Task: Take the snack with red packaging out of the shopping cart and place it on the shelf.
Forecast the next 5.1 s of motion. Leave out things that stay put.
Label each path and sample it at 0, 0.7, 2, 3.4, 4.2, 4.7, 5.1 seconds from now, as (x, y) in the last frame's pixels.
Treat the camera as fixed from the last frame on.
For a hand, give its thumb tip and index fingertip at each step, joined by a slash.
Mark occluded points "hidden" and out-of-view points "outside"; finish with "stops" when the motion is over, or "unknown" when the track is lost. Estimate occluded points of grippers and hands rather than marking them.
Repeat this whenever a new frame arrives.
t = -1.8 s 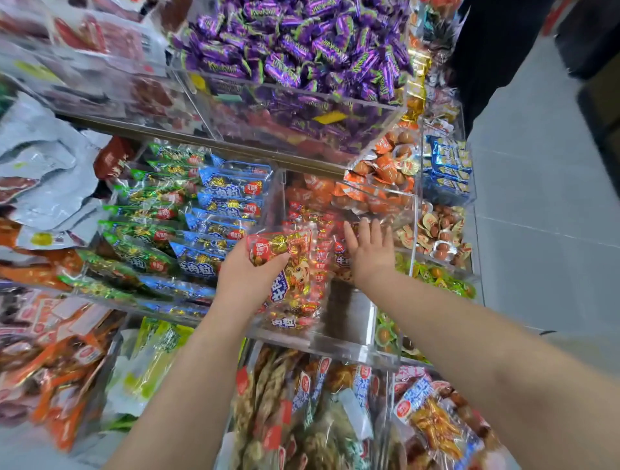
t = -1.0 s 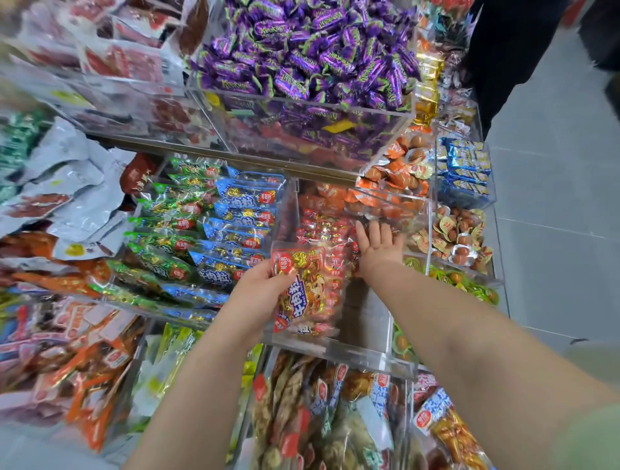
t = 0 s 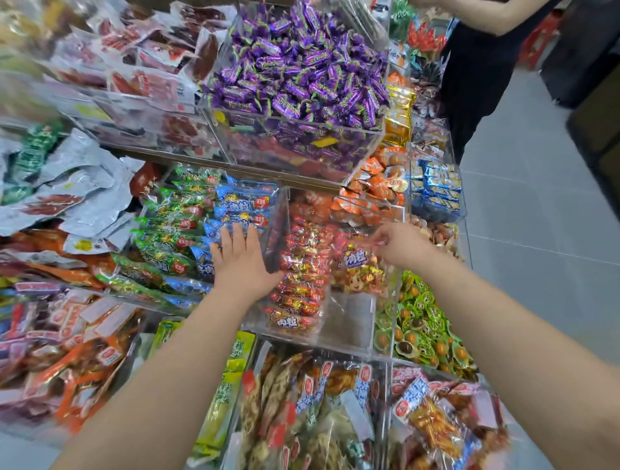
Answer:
red beef snack packet: (362, 266) (355, 250) (351, 285) stops
left hand: (283, 269)/(247, 220) (265, 268)/(246, 223) (301, 305)/(309, 296) outside outside outside outside
right hand: (373, 248)/(370, 242) (353, 277)/(342, 240) (347, 298)/(344, 288) outside outside outside outside

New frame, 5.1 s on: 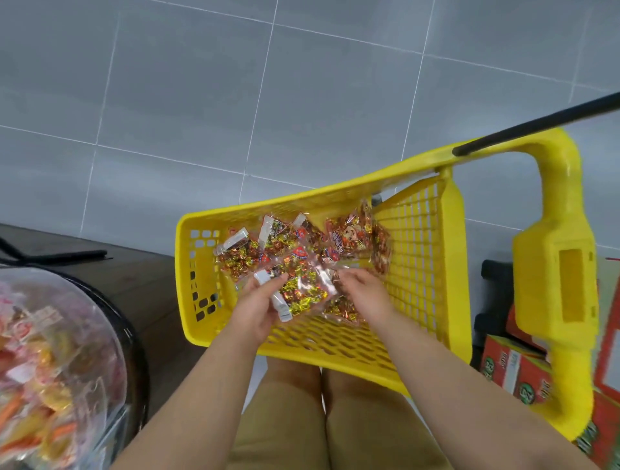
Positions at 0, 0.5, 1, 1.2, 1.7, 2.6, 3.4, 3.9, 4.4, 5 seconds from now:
red beef snack packet: (298, 289) (260, 306) (255, 303) (247, 305) (242, 309) (227, 319) outside outside outside outside
red beef snack packet: (344, 305) (337, 296) (284, 296) (275, 303) (274, 304) (262, 308) outside outside outside outside
red beef snack packet: hidden hidden (348, 290) (348, 290) (340, 294) (333, 285) outside outside outside outside
left hand: (287, 278)/(276, 274) (253, 291)/(249, 284) (263, 276)/(262, 276) (267, 296)/(260, 281) (264, 295)/(256, 285) (250, 302)/(243, 289) outside outside outside outside
right hand: (339, 274)/(339, 273) (346, 292)/(343, 278) (291, 295)/(300, 297) (291, 295)/(298, 306) (359, 306)/(359, 270) (327, 295)/(343, 268) outside outside outside outside

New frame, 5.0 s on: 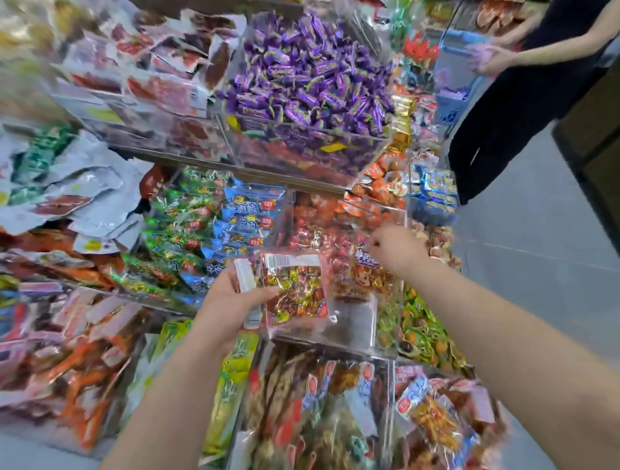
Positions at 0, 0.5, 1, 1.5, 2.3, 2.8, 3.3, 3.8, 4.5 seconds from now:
red beef snack packet: (252, 289) (243, 272) (245, 262) (254, 260) (277, 275) (277, 268) (282, 274) (278, 267) (329, 278)
red beef snack packet: (295, 289) (288, 273) (288, 265) (298, 254) (330, 276) (379, 265) (355, 285) (354, 267) hidden
red beef snack packet: (368, 266) (358, 272) (358, 266) hidden hidden (350, 284) hidden hidden hidden
left hand: (278, 291)/(264, 269) (269, 275)/(260, 252) (271, 264)/(263, 244) (281, 256)/(266, 241) (299, 264)/(301, 254) (290, 253)/(275, 244) (294, 263)/(280, 250) (291, 258)/(278, 243) (312, 257)/(321, 263)
right hand: (368, 242)/(372, 250) (353, 295)/(344, 267) (363, 288)/(352, 248) (322, 255)/(334, 251) (364, 280)/(359, 284) (373, 250)/(385, 253) (356, 292)/(352, 279) (355, 287)/(349, 247) (352, 288)/(338, 259)

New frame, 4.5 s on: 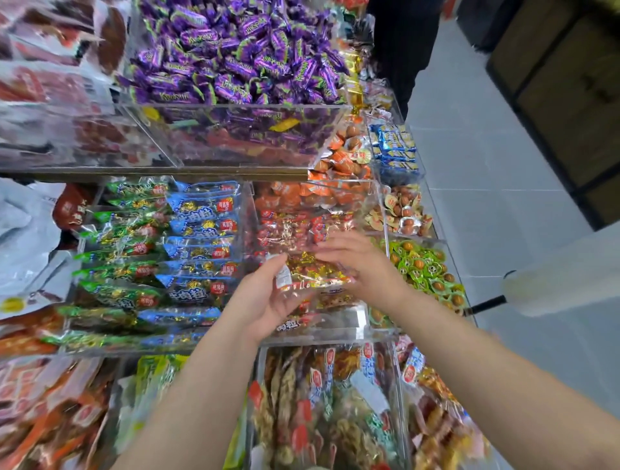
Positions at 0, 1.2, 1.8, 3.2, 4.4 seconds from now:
red beef snack packet: (312, 273) (340, 269) (336, 266) hidden hidden
left hand: (289, 256)/(299, 259) (310, 314)/(285, 250) (310, 316)/(286, 254) outside outside
right hand: (339, 278)/(317, 251) (339, 289)/(323, 247) (335, 290)/(320, 243) outside outside

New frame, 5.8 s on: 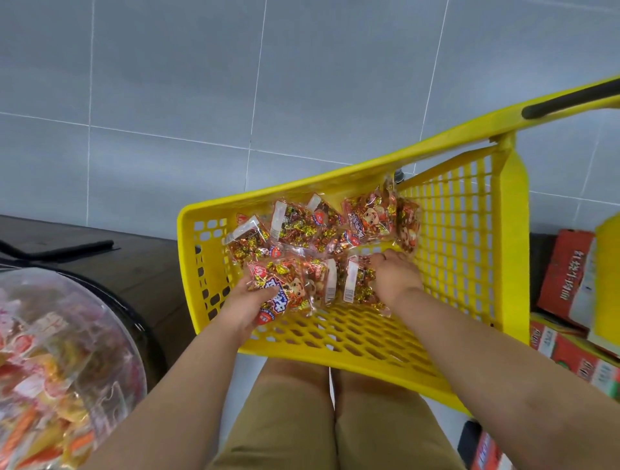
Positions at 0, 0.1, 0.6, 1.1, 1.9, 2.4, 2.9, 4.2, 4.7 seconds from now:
red beef snack packet: (281, 289) (281, 290) (292, 293) (277, 321) (261, 310) (242, 350) outside outside outside
red beef snack packet: (366, 282) (369, 282) (367, 264) (312, 308) (280, 292) (254, 335) outside outside outside
red beef snack packet: hidden hidden (385, 300) (378, 293) (371, 285) (328, 276) outside outside outside
left hand: (280, 290)/(264, 270) (281, 289)/(260, 265) (276, 276)/(276, 275) (305, 287)/(308, 277) (275, 285)/(261, 278) (250, 331)/(238, 323) outside outside outside
right hand: (377, 279)/(376, 256) (380, 279)/(379, 264) (380, 272)/(381, 239) (346, 309)/(322, 305) (381, 282)/(371, 259) (349, 287)/(348, 261) outside outside outside

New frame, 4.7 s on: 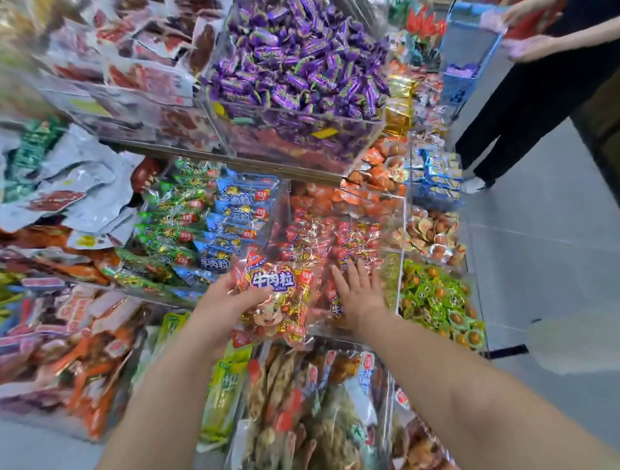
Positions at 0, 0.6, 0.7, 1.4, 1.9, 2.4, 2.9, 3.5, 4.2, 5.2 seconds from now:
red beef snack packet: (257, 305) (241, 288) (237, 288) (274, 293) (256, 284) (260, 282) (261, 277) (304, 256) (364, 208) (308, 206)
red beef snack packet: (277, 298) (265, 283) (261, 286) (332, 294) (347, 296) (351, 289) (349, 287) hidden hidden hidden
left hand: (272, 289)/(265, 278) (259, 276)/(259, 261) (256, 276)/(256, 259) (286, 264)/(286, 262) (257, 257)/(256, 243) (266, 256)/(268, 255) (263, 250)/(266, 251) (310, 228)/(303, 221) (329, 248)/(311, 218) (329, 256)/(310, 232)
right hand: (359, 308)/(338, 261) (344, 298)/(343, 253) (344, 301)/(343, 252) (331, 288)/(364, 281) (349, 304)/(332, 287) (349, 310)/(335, 261) (346, 309)/(336, 262) (341, 217)/(334, 218) (365, 218)/(375, 208) (313, 211)/(319, 198)

